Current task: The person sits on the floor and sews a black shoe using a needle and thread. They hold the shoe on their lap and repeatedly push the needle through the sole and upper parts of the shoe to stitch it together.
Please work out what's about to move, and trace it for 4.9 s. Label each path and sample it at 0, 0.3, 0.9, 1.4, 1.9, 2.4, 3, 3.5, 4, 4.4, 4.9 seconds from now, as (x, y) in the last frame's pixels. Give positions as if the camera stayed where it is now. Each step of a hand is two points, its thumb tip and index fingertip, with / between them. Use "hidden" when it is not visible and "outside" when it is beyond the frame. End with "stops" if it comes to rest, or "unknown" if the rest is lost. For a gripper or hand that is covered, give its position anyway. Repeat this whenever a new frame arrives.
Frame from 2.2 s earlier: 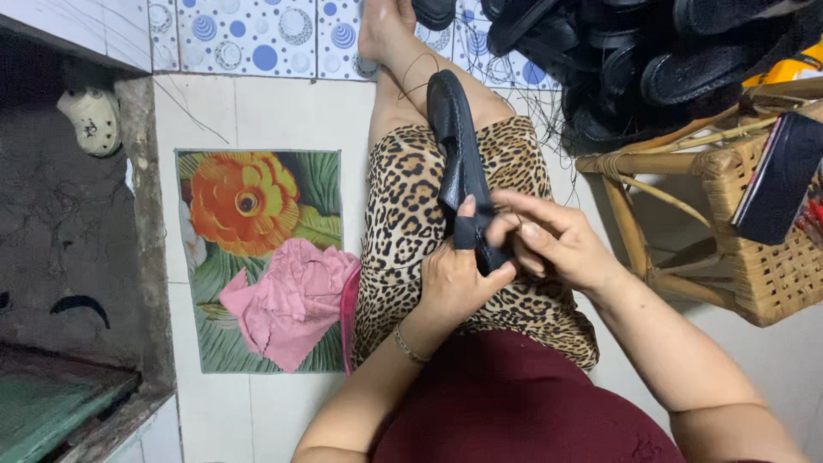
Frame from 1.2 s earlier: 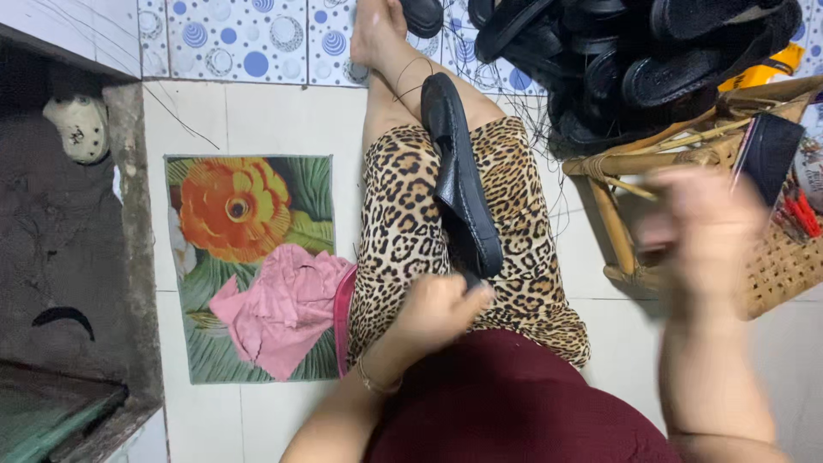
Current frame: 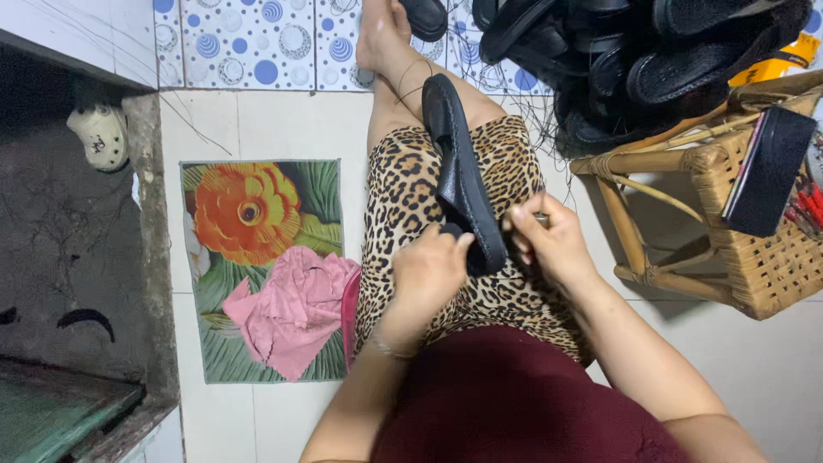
black cross-strap sandal: (463, 174) (469, 175) (488, 172) (488, 168) (459, 181) (457, 185) (434, 230) (426, 227) (428, 227) (424, 223) (424, 221)
wooden-handled stitching awl: (538, 221) (545, 237) (561, 267) (558, 270) (569, 294) (538, 257) (525, 308) (502, 307) (478, 307) (459, 306) (472, 291)
black sewing thread: (507, 231) (427, 257) (419, 254) (409, 256) (425, 255) (442, 254) hidden hidden hidden hidden hidden
left hand: (472, 239)/(450, 256) (371, 233)/(381, 235) (351, 252)/(360, 249) (340, 251)/(342, 247) (512, 290)/(478, 298) (394, 274)/(359, 271) (448, 332)/(412, 348) (419, 334)/(412, 334) (449, 329)/(413, 335) (448, 329)/(416, 335) (460, 326)/(423, 334)
right hand: (515, 210)/(521, 223) (482, 270)/(498, 215) (543, 264)/(540, 229) (535, 258)/(538, 222) (532, 289)/(531, 285) (524, 269)/(524, 230) (511, 310)/(491, 286) (460, 323)/(434, 306) (459, 316)/(433, 305) (453, 301)/(435, 294) (458, 304)/(451, 272)

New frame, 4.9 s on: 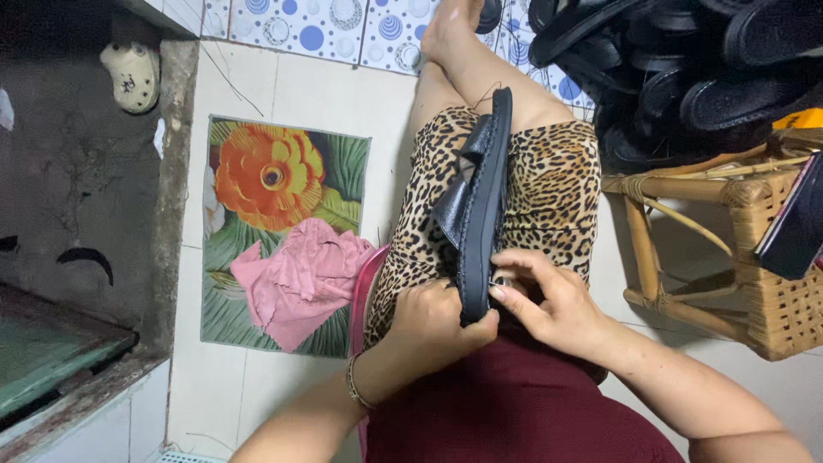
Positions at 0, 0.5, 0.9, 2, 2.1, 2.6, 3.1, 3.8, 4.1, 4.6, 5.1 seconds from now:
black cross-strap sandal: (478, 203) (497, 185) (486, 174) (510, 190) (510, 192) (509, 197) (509, 200) (494, 196) stops
wooden-handled stitching awl: (514, 280) (528, 277) (516, 253) (538, 285) (540, 286) (536, 295) (554, 290) (523, 295) (517, 297) (524, 293) (553, 282)
black sewing thread: hidden (450, 262) (458, 248) (495, 275) (490, 275) (490, 283) (497, 292) hidden hidden hidden (525, 276)
left hand: (496, 314)/(455, 317) (509, 297)/(467, 293) (507, 291)/(468, 290) (495, 299)/(488, 298) (478, 277)/(482, 274) (487, 301)/(491, 268) (492, 299)/(489, 267) (518, 318)/(476, 294) (506, 309)/(477, 291) (512, 306)/(476, 278) (517, 304)/(469, 246)
right hand: (497, 292)/(495, 259) (518, 278)/(512, 262) (504, 257)/(502, 232) (535, 290)/(529, 266) (533, 292)/(528, 267) (533, 305)/(519, 274) (550, 307)/(530, 253) (513, 304)/(509, 273) (523, 301)/(504, 277) (548, 304)/(516, 273) (548, 293)/(535, 245)

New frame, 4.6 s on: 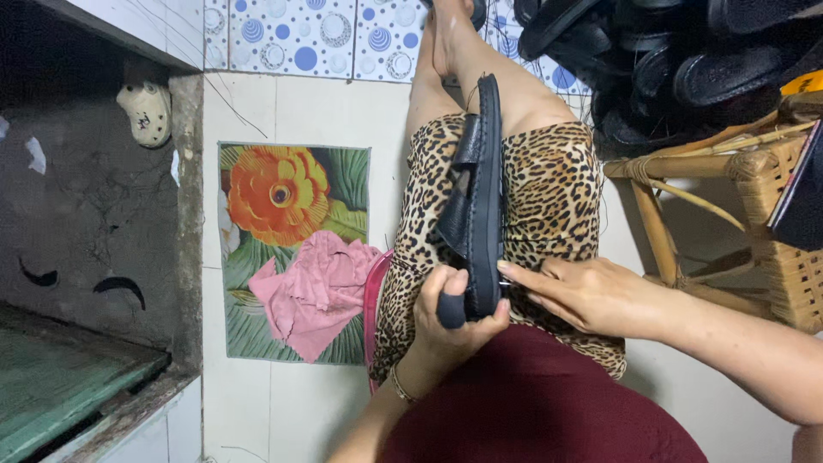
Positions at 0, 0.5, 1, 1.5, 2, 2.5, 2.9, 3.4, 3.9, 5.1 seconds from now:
black cross-strap sandal: (478, 195) (481, 194) (490, 191) (479, 178) (484, 173) (487, 169) (484, 169) (493, 171) (488, 173) (485, 173)
wooden-handled stitching awl: (513, 286) (544, 273) (563, 307) (560, 272) (557, 255) (560, 281) (561, 254) (548, 248) (565, 269) (789, 251)
black sewing thread: hidden (516, 269) (527, 279) (520, 260) (528, 232) (524, 232) (521, 238) (516, 251) (522, 262) (629, 226)
left hand: (504, 300)/(464, 275) (510, 298)/(455, 245) (520, 297)/(471, 235) (508, 285)/(450, 204) (515, 272)/(468, 199) (515, 267)/(471, 192) (509, 265)/(465, 191) (518, 266)/(490, 194) (513, 274)/(483, 198) (512, 265)/(471, 202)
right hand: (538, 295)/(503, 267) (540, 284)/(524, 238) (559, 270)/(540, 286) (540, 274)/(530, 228) (530, 237)/(529, 245) (548, 225)/(539, 241) (528, 240)/(528, 246) (514, 248)/(522, 250) (532, 264)/(539, 278) (760, 214)/(768, 197)

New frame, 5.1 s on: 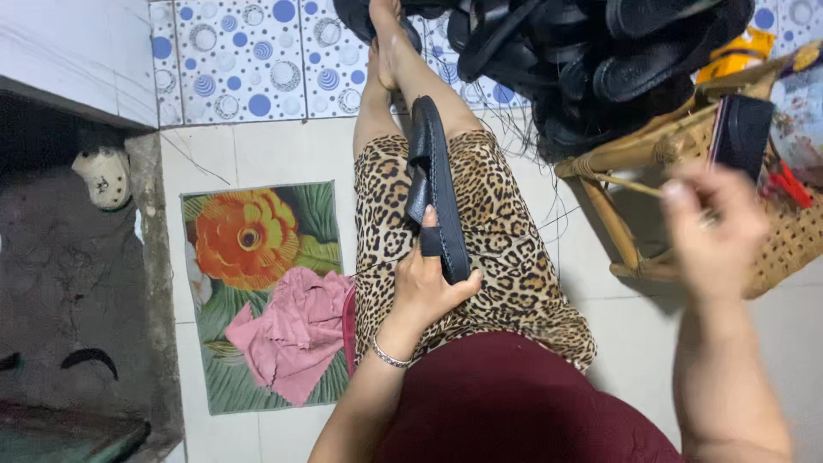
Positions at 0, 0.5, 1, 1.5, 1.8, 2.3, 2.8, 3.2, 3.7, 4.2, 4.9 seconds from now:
wooden-handled stitching awl: (707, 216) (538, 242) (516, 278) (526, 266) (529, 265) (521, 270) (509, 278) (506, 276) (518, 280) (513, 280) (514, 287)
black sewing thread: (572, 216) (490, 247) (482, 242) (487, 238) (486, 245) (482, 248) (479, 242) (478, 250) (480, 257) (479, 240) (480, 274)
left hand: (477, 269)/(426, 214) (479, 274)/(432, 210) (479, 273)/(435, 210) (481, 271)/(435, 208) (481, 272)/(438, 209) (482, 273)/(442, 210) (483, 272)/(445, 213) (484, 273)/(445, 214) (485, 275)/(448, 210) (484, 272)/(445, 211) (478, 276)/(435, 209)
right hand: (677, 187)/(680, 171) (501, 241)/(502, 243) (511, 227)/(499, 234) (510, 222)/(507, 233) (503, 236)/(507, 251) (489, 245)/(490, 249) (485, 235)/(487, 238) (480, 253)/(485, 241) (484, 266)/(476, 245) (490, 229)/(488, 233) (489, 271)/(483, 274)

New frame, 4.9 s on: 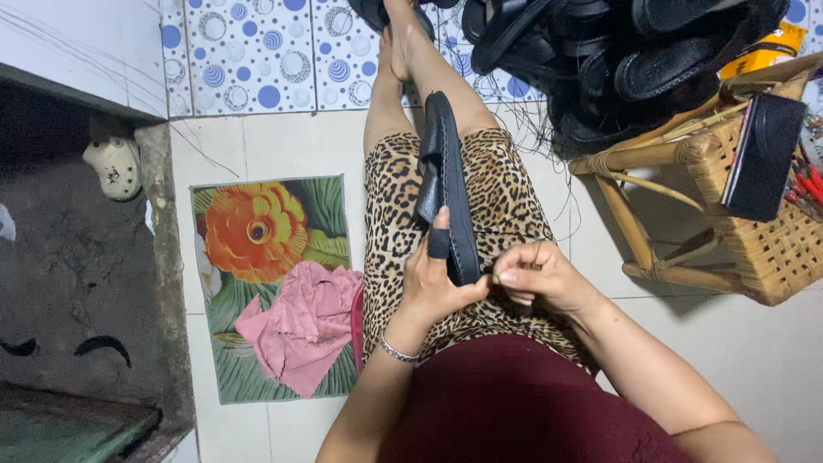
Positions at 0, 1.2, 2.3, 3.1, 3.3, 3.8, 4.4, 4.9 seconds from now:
black cross-strap sandal: (447, 186) (449, 185) (449, 185) (458, 186) (462, 192) (460, 191) (457, 186) (471, 179)
wooden-handled stitching awl: (525, 291) (562, 291) (542, 261) (542, 255) (542, 269) (544, 302) (538, 304) (546, 294)
left hand: (487, 278)/(445, 210) (489, 277)/(435, 211) (487, 278)/(427, 216) (458, 265)/(419, 205) (387, 246)/(398, 214) (461, 265)/(384, 207) (442, 241)/(395, 204) (466, 242)/(400, 195)
right hand: (499, 274)/(492, 277) (543, 287)/(517, 281) (507, 258)/(499, 265) (512, 267)/(527, 217) (466, 291)/(492, 224) (533, 266)/(514, 227) (517, 283)/(501, 234) (521, 277)/(508, 237)

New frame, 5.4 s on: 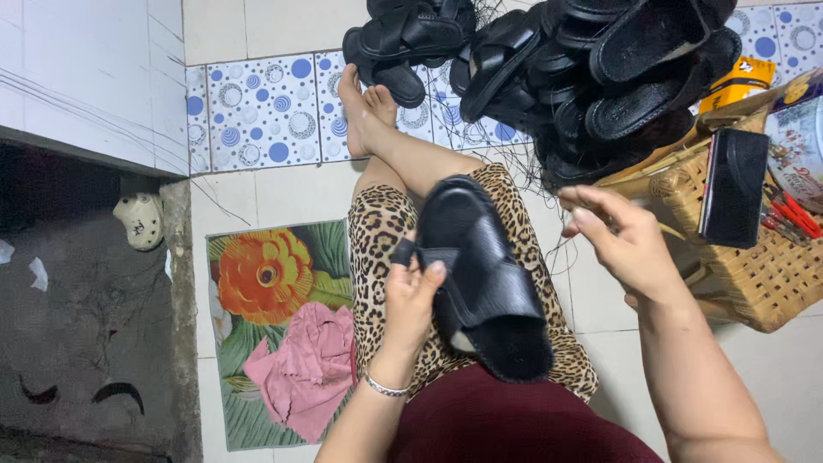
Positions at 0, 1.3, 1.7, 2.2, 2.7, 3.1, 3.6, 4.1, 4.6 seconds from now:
black cross-strap sandal: (480, 278) (508, 320) (462, 216) (468, 249) (469, 238) (467, 238) (469, 236) (472, 235) (476, 233)
wooden-handled stitching awl: (607, 226) hidden hidden hidden (547, 256) (526, 259) (521, 251) (517, 247) (528, 253)
left hand: (441, 262)/(412, 228) (400, 225)/(402, 206) (253, 271)/(248, 250) (302, 324)/(293, 328) (497, 305)/(473, 221) (496, 280)/(473, 211) (493, 268)/(459, 208) (496, 275)/(468, 195) (507, 268)/(473, 201)
right hand: (574, 216)/(565, 194) (465, 275)/(454, 253) (498, 248)/(503, 197) (485, 297)/(478, 241) (536, 263)/(522, 221) (509, 257)/(499, 223) (505, 251)/(493, 224) (520, 256)/(504, 242) (563, 261)/(512, 244)

